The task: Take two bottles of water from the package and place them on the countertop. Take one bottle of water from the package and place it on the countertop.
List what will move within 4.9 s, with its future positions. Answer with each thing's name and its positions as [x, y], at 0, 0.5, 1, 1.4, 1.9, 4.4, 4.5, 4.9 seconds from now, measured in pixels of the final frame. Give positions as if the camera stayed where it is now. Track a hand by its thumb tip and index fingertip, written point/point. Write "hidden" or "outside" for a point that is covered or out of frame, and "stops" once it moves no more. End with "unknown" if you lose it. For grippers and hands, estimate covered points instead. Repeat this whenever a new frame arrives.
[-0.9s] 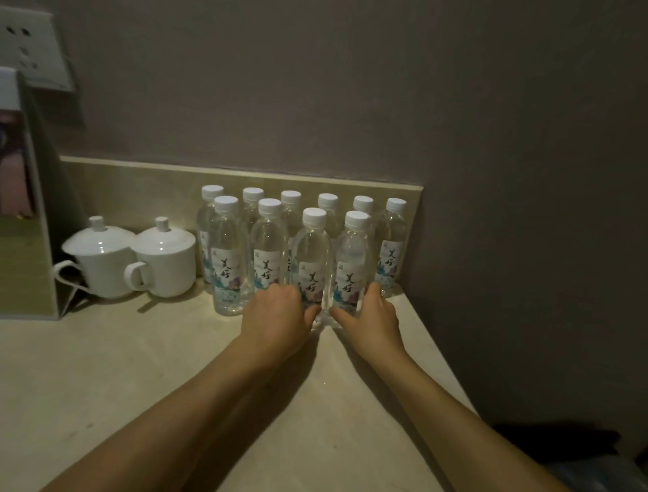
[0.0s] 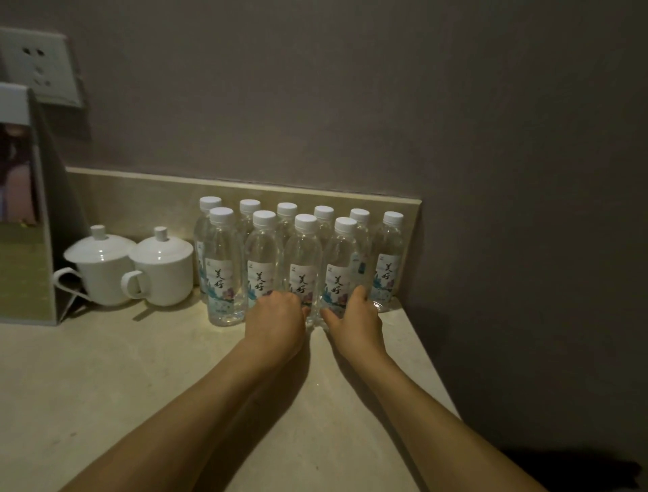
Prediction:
left hand: [307, 302]/[289, 307] [308, 302]/[290, 311] [305, 301]/[288, 304] [308, 302]/[292, 313] [397, 303]/[388, 321] unknown
right hand: [321, 306]/[348, 291] [323, 308]/[347, 292] [323, 307]/[351, 290] [323, 307]/[350, 293] [414, 300]/[421, 292] outside outside outside

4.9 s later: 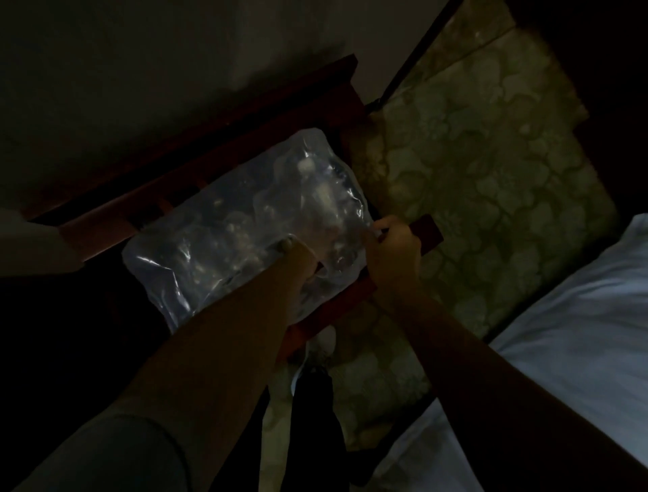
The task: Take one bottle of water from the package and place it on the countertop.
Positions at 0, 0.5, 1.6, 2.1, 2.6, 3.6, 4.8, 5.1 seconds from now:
clear water bottle with white cap: hidden [302, 222] [225, 298] [232, 308] [20, 286] hidden hidden hidden
clear plastic water bottle package: [251, 232] [236, 259] [224, 258] hidden hidden hidden hidden hidden
right hand: [367, 225]/[371, 231] [371, 233]/[371, 231] [369, 228]/[383, 221] [271, 217]/[283, 247] outside/[134, 232] unknown

